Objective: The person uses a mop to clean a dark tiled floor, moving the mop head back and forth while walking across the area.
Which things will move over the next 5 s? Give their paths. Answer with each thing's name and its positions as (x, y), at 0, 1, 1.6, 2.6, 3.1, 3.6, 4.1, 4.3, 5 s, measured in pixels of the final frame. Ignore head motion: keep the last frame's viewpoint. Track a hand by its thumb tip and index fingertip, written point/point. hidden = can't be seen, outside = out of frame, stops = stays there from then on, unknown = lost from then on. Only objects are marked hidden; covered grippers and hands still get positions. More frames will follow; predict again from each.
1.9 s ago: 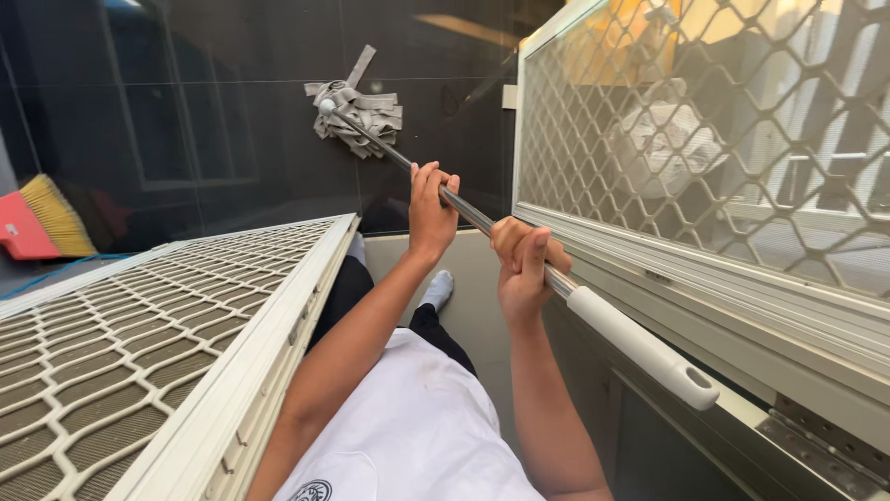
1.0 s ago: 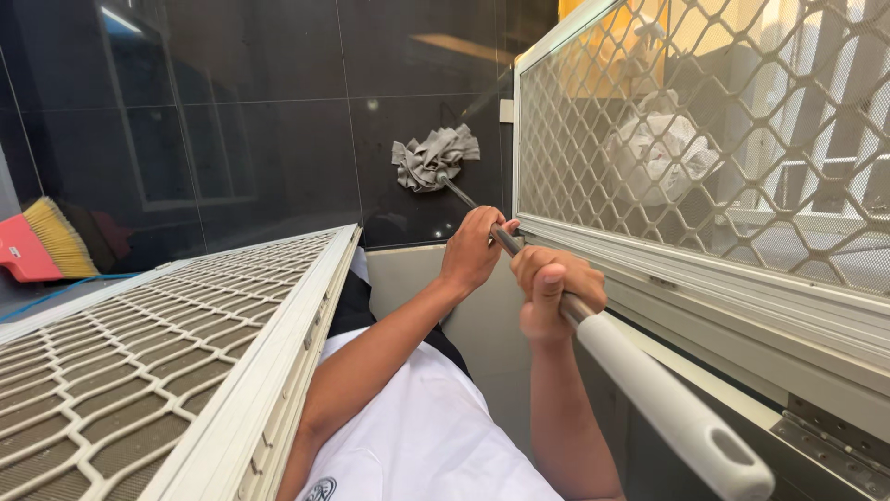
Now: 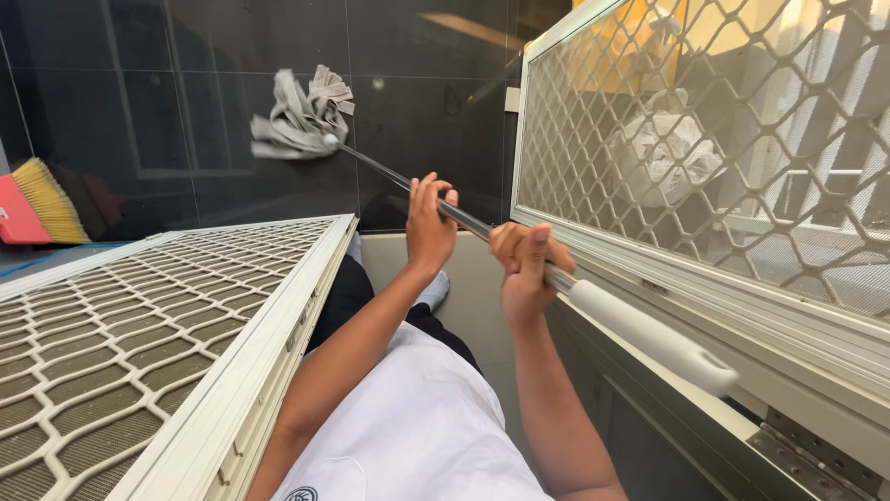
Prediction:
grey strip mop with metal handle: (464, 220) (473, 237) (490, 266) (508, 326) (535, 327) (531, 368) (496, 357) (480, 346) (470, 323)
left hand: (454, 193)/(448, 190) (489, 209)/(471, 227) (486, 227)/(468, 240) (503, 285)/(482, 288) (543, 296)/(529, 291) (550, 323)/(526, 323) (495, 312)/(470, 320) (490, 318)/(470, 320) (470, 307)/(472, 300)
right hand: (550, 232)/(524, 268) (502, 280)/(504, 298) (582, 305)/(551, 330) (591, 399)/(566, 409) (634, 407)/(598, 412) (534, 480)/(544, 481) (577, 469)/(566, 452) (521, 392)/(510, 400) (503, 347)/(493, 376)

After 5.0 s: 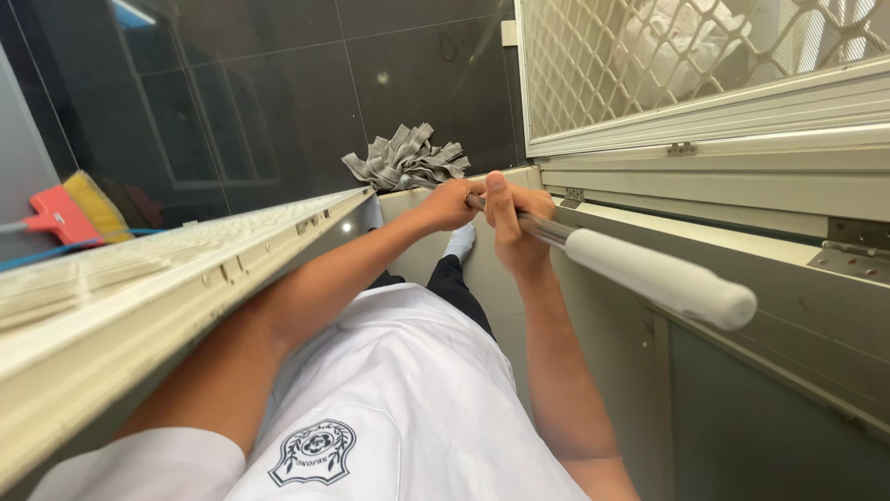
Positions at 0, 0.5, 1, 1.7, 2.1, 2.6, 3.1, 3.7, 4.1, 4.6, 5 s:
grey strip mop with metal handle: (477, 202) (490, 207) (475, 181) (482, 193) (487, 183) (509, 185) (488, 129) (446, 103) (479, 107) (453, 80) (440, 88)
left hand: (481, 207)/(483, 201) (514, 202)/(507, 210) (494, 187)/(493, 188) (485, 172)/(474, 176) (478, 157)/(472, 164) (523, 164)/(513, 171) (486, 119)/(472, 126) (448, 74)/(446, 104) (503, 87)/(490, 118) (452, 68)/(440, 94) (445, 84)/(431, 94)
right hand: (501, 175)/(501, 222) (465, 201)/(477, 236) (439, 161)/(452, 199) (534, 181)/(514, 219) (561, 175)/(549, 222) (500, 210)/(521, 240) (591, 127)/(558, 178) (512, 86)/(498, 139) (466, 97)/(487, 146) (544, 17)/(522, 85) (532, 21)/(514, 89)

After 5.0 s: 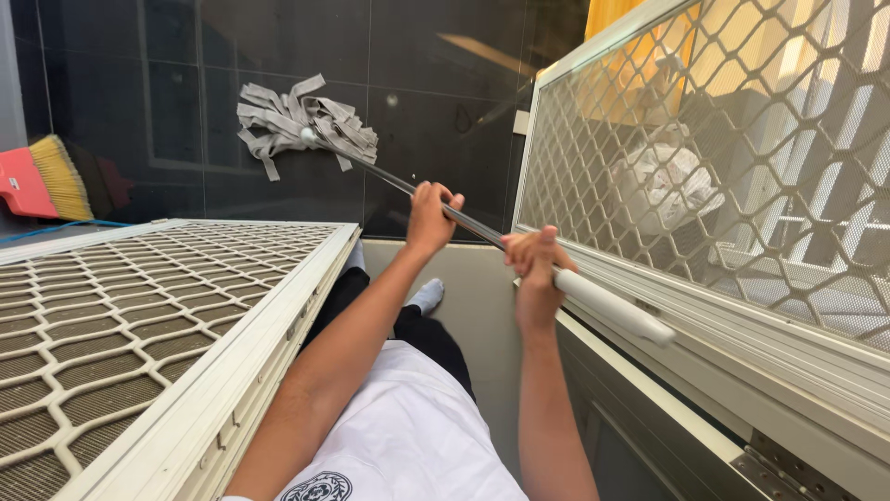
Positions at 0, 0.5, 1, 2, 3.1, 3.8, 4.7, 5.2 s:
grey strip mop with metal handle: (459, 218) (567, 238) (576, 208) (511, 215) (521, 192) (510, 185) (504, 168) (501, 166)
left hand: (462, 196)/(447, 199) (575, 216)/(561, 227) (577, 188)/(555, 202) (512, 208)/(499, 205) (532, 215)/(529, 188) (528, 188)/(501, 192) (526, 179)/(501, 183) (523, 177)/(496, 182)
right hand: (557, 230)/(527, 268) (681, 281)/(651, 312) (658, 215)/(630, 244) (628, 198)/(600, 244) (519, 203)/(530, 233) (518, 200)/(524, 224) (508, 174)/(517, 202) (502, 174)/(513, 202)

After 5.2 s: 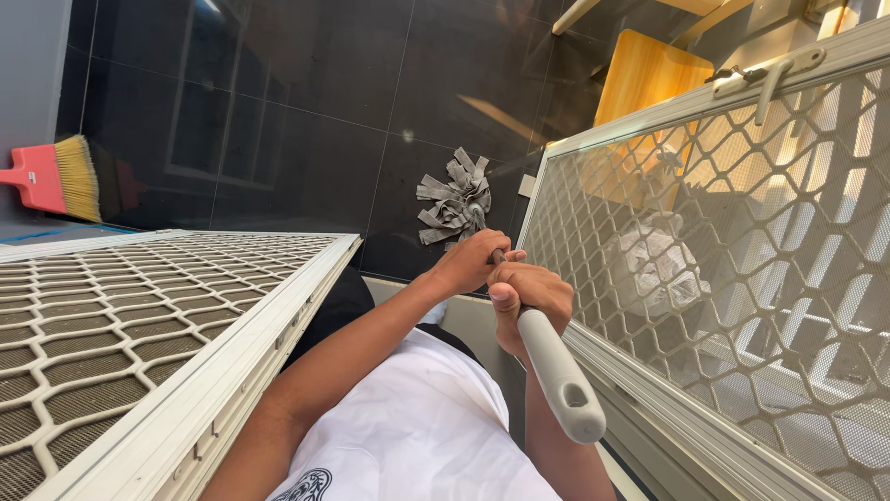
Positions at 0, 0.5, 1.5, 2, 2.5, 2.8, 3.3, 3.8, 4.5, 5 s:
grey strip mop with metal handle: (498, 257) (495, 257) (440, 234) (502, 266) (482, 267) (460, 270) (501, 309) (495, 333) (499, 371) (509, 433)
left hand: (518, 262)/(492, 262) (511, 260)/(494, 260) (446, 207)/(432, 219) (523, 254)/(504, 259) (495, 240)/(470, 256) (463, 241)/(438, 260) (510, 286)/(485, 292) (514, 309)/(487, 315) (503, 324)/(477, 332) (523, 396)/(513, 389)
right hand: (495, 286)/(503, 302) (491, 282)/(502, 298) (517, 261)/(496, 287) (518, 314)/(520, 336) (543, 322)/(531, 339) (544, 293)/(526, 327) (576, 349)/(559, 384) (519, 387)/(518, 402) (572, 439)/(556, 449) outside

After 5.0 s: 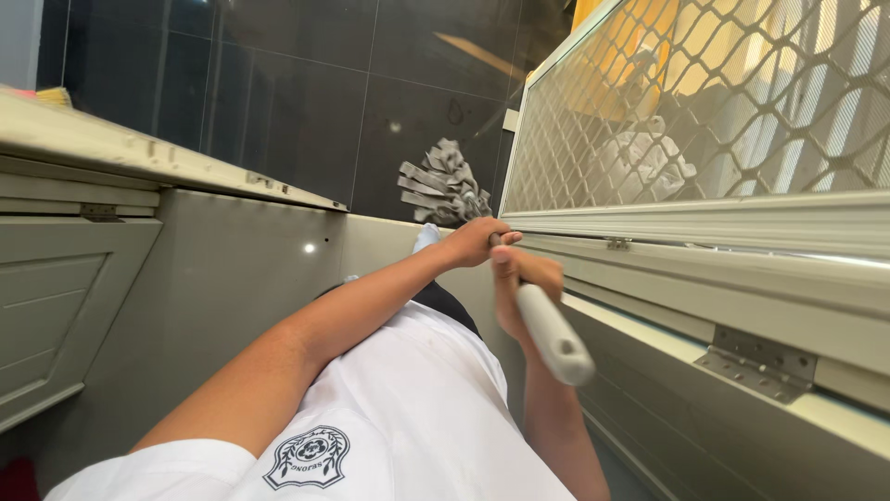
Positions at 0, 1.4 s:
grey strip mop with metal handle: (496, 242) outside
left hand: (513, 241)/(503, 241) outside
right hand: (501, 249)/(509, 280) outside

